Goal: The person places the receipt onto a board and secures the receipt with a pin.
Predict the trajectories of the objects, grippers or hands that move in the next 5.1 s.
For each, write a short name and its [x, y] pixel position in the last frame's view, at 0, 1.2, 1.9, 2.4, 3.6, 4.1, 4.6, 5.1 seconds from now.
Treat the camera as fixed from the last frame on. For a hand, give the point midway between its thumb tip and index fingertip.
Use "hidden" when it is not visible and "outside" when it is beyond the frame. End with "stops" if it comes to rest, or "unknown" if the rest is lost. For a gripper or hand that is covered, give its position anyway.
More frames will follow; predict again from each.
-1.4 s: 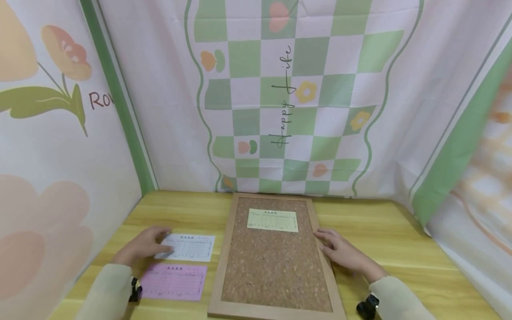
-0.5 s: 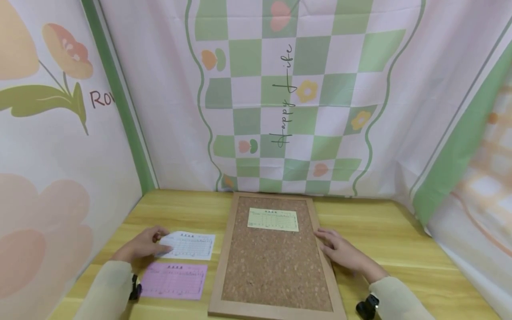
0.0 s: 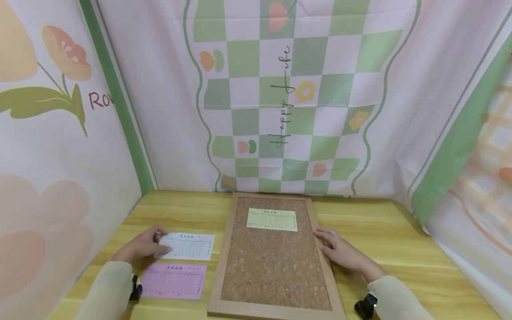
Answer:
white receipt: [186, 246] [185, 244] [188, 235] [189, 229] [210, 227] [223, 229] [239, 231] [251, 232]
left hand: [179, 242] [175, 238] [179, 229] [179, 220] [199, 218] [212, 221] [228, 222] [239, 223]
right hand: [327, 237] [326, 237] [327, 237] [326, 237] [326, 238] [325, 239] [323, 234] [313, 234]

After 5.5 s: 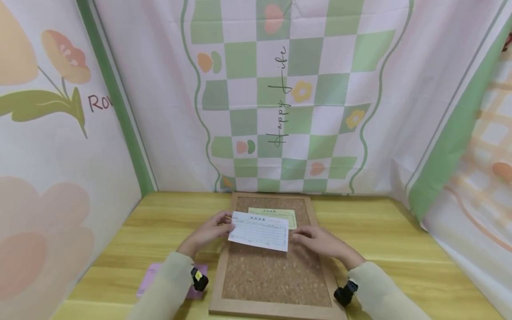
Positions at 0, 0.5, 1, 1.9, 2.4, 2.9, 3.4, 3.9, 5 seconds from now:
white receipt: [259, 231] [265, 232] [268, 234] [272, 241] stops
left hand: [246, 222] [252, 223] [253, 228] [257, 236] [257, 237] [257, 235] [257, 238] stops
right hand: [302, 235] [304, 239] [306, 239] [310, 244] [309, 244] [310, 245] [310, 245] [311, 246] [322, 240]

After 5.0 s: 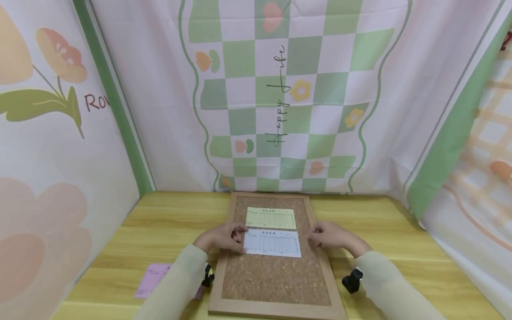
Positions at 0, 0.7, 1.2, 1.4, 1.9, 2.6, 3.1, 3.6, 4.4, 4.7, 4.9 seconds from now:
black push pin: hidden hidden [342, 243] [342, 243] [341, 242] [336, 237] [328, 233] [311, 231] [286, 229] [279, 229] [272, 230]
right hand: [321, 239] [345, 237] [352, 241] [352, 241] [352, 240] [347, 236] [338, 232] [322, 229] [297, 227] [290, 227] [284, 228]

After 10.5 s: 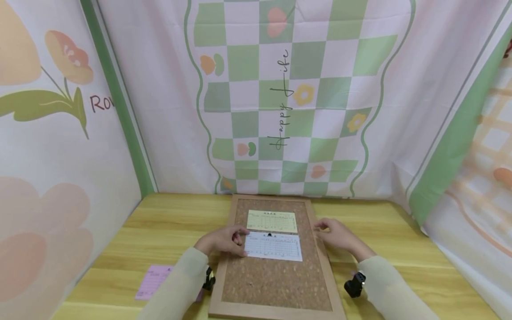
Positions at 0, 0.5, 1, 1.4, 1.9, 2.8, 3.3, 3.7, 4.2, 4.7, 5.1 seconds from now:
pink receipt: [159, 282] [159, 282] [159, 282] [159, 282] [159, 282] [159, 282] [159, 282] [174, 281] stops
left hand: [258, 243] [259, 243] [259, 243] [255, 242] [236, 246] [198, 265] [184, 270] [177, 272] stops

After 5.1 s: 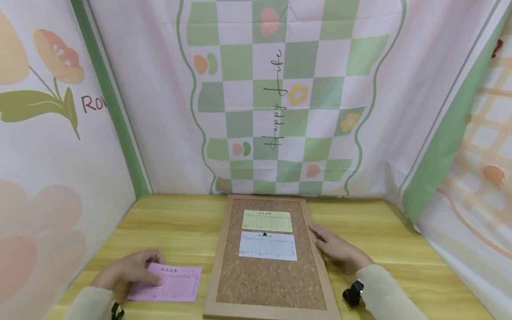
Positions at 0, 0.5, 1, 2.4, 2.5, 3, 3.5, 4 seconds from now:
pink receipt: [166, 283] [167, 279] [166, 272] [191, 257] [194, 257] [206, 256] [222, 259] [235, 264]
left hand: [171, 276] [170, 265] [172, 254] [193, 243] [196, 243] [208, 242] [224, 243] [238, 246]

